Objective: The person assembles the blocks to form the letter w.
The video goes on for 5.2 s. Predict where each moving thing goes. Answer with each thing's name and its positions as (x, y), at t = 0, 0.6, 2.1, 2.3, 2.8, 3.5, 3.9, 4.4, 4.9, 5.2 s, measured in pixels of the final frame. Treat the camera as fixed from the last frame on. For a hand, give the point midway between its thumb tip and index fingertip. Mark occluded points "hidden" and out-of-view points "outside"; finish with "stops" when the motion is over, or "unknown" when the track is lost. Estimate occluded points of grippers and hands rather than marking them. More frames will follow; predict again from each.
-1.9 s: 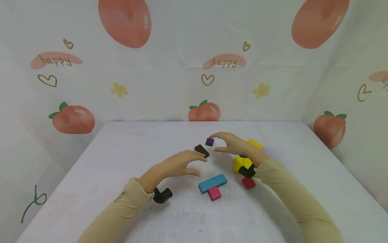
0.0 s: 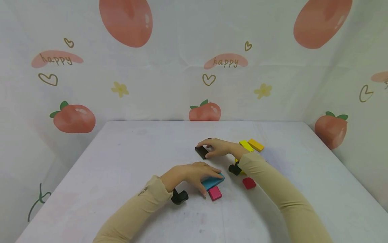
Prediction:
long blue block: (212, 182) (211, 182) (182, 169) (175, 167) (169, 168) stops
dark brown block: (202, 152) (202, 152) (202, 152) (202, 152) (202, 152) (203, 152) (198, 151) (181, 147) (171, 147) (168, 149)
left hand: (213, 188) (211, 188) (184, 170) (177, 168) (170, 168) (167, 169) stops
right hand: (199, 153) (200, 153) (200, 153) (199, 153) (199, 153) (200, 153) (194, 153) (177, 148) (166, 148) (162, 149)

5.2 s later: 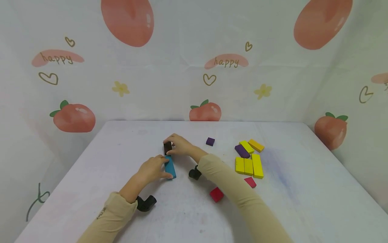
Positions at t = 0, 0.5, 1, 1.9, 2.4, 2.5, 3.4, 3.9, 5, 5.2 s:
pink square block: (216, 194) (216, 194) (216, 194) (216, 194) (216, 194) (216, 194) (216, 194) (215, 192) (190, 180) (187, 180)
right hand: (162, 149) (160, 151) (161, 151) (181, 147) (204, 165) (207, 170) (216, 197) (214, 194) (188, 182) (185, 182)

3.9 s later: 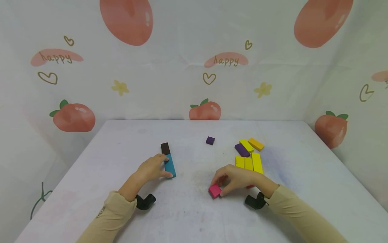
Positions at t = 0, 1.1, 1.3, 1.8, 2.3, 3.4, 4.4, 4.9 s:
pink square block: (215, 191) (190, 180) (187, 179) (182, 178) stops
right hand: (214, 193) (188, 181) (184, 181) (179, 181) (179, 181) (184, 175) (234, 161) (236, 164)

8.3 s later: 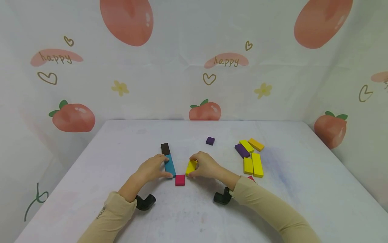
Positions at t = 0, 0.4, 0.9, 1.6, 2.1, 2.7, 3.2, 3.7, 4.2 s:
right hand: (186, 170) (186, 170) (186, 171) (187, 169) (206, 159) (236, 147) (240, 150) stops

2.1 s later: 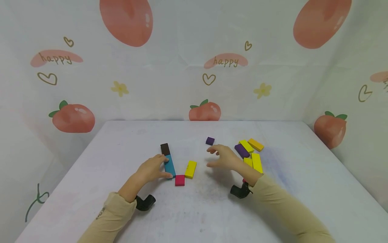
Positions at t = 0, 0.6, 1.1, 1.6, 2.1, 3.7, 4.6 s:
purple rectangular block: (242, 151) (242, 151) (242, 151) (241, 151) (241, 151) (214, 150) (204, 151)
right hand: (205, 159) (236, 147) (240, 150) (240, 152) (239, 152) (212, 150) (201, 151)

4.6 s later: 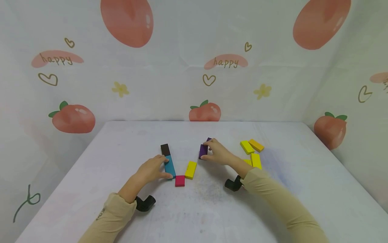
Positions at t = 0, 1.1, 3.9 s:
purple rectangular block: (204, 151) (196, 154) (195, 156)
right hand: (201, 152) (193, 154) (207, 142)

